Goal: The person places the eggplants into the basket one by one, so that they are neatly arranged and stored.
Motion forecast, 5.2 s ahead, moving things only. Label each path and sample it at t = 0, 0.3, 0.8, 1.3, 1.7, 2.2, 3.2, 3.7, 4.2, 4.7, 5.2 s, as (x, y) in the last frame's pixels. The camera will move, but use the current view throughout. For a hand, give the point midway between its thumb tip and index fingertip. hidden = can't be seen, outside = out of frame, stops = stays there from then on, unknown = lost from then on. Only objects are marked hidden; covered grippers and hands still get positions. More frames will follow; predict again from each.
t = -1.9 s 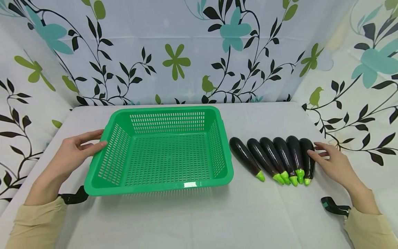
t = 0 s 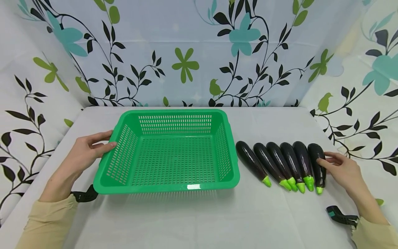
dark purple eggplant with pale green stem: (318, 166) (319, 165) (318, 161) (317, 157) (305, 152) (280, 144) (214, 131) (181, 130) (160, 125) (143, 122) (137, 133)
right hand: (317, 156) (319, 155) (318, 151) (317, 146) (305, 140) (279, 131) (211, 117) (179, 116) (157, 111) (142, 110) (136, 121)

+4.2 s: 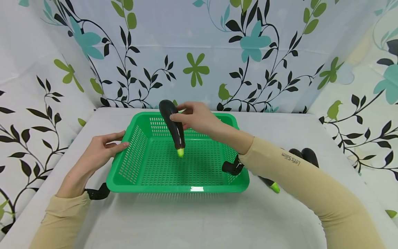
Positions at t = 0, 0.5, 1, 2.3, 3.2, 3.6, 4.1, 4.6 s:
dark purple eggplant with pale green stem: (173, 126) (156, 123) (150, 133) (152, 155) (149, 157) stops
right hand: (170, 113) (155, 112) (149, 122) (153, 145) (156, 146) (157, 138) (156, 135) (160, 128)

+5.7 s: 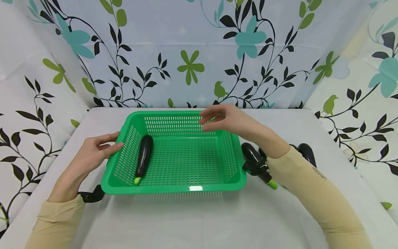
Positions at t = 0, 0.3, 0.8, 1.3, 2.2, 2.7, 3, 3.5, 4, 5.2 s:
dark purple eggplant with bright green stem: (309, 157) (309, 157) (309, 157) (309, 157) (309, 157) (309, 157) (309, 157) (309, 157) (314, 167) (315, 159)
right hand: (198, 122) (218, 122) (251, 130) (290, 132) (307, 140) (308, 146) (308, 149) (307, 152) (306, 154) (307, 149)

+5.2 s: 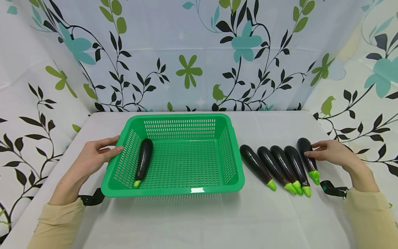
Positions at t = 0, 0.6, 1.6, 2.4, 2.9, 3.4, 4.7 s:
dark purple eggplant with bright green stem: (308, 159) (309, 158) (309, 157) (311, 142) (311, 137) hidden (289, 138)
right hand: (305, 150) (305, 149) (305, 149) (311, 135) (314, 131) unknown

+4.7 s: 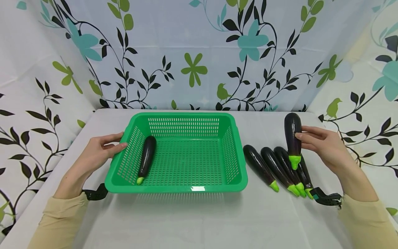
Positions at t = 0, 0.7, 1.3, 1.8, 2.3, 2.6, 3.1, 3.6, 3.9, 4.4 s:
dark purple eggplant with bright green stem: (294, 139) (285, 140) (277, 142) (276, 142) (275, 141) (272, 145) (269, 144) (250, 142) (240, 141) (223, 136)
right hand: (297, 132) (287, 133) (280, 134) (280, 134) (278, 135) (276, 137) (272, 136) (252, 132) (241, 130) (224, 125)

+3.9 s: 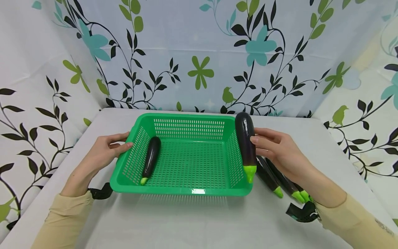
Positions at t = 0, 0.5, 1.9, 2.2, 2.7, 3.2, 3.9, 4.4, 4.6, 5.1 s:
dark purple eggplant with bright green stem: (246, 145) (230, 139) (190, 117) (178, 108) (172, 117) (170, 131) (168, 153) (167, 157) (167, 159) (163, 161)
right hand: (248, 134) (231, 129) (192, 108) (181, 100) (172, 108) (169, 123) (166, 145) (166, 150) (166, 151) (168, 157)

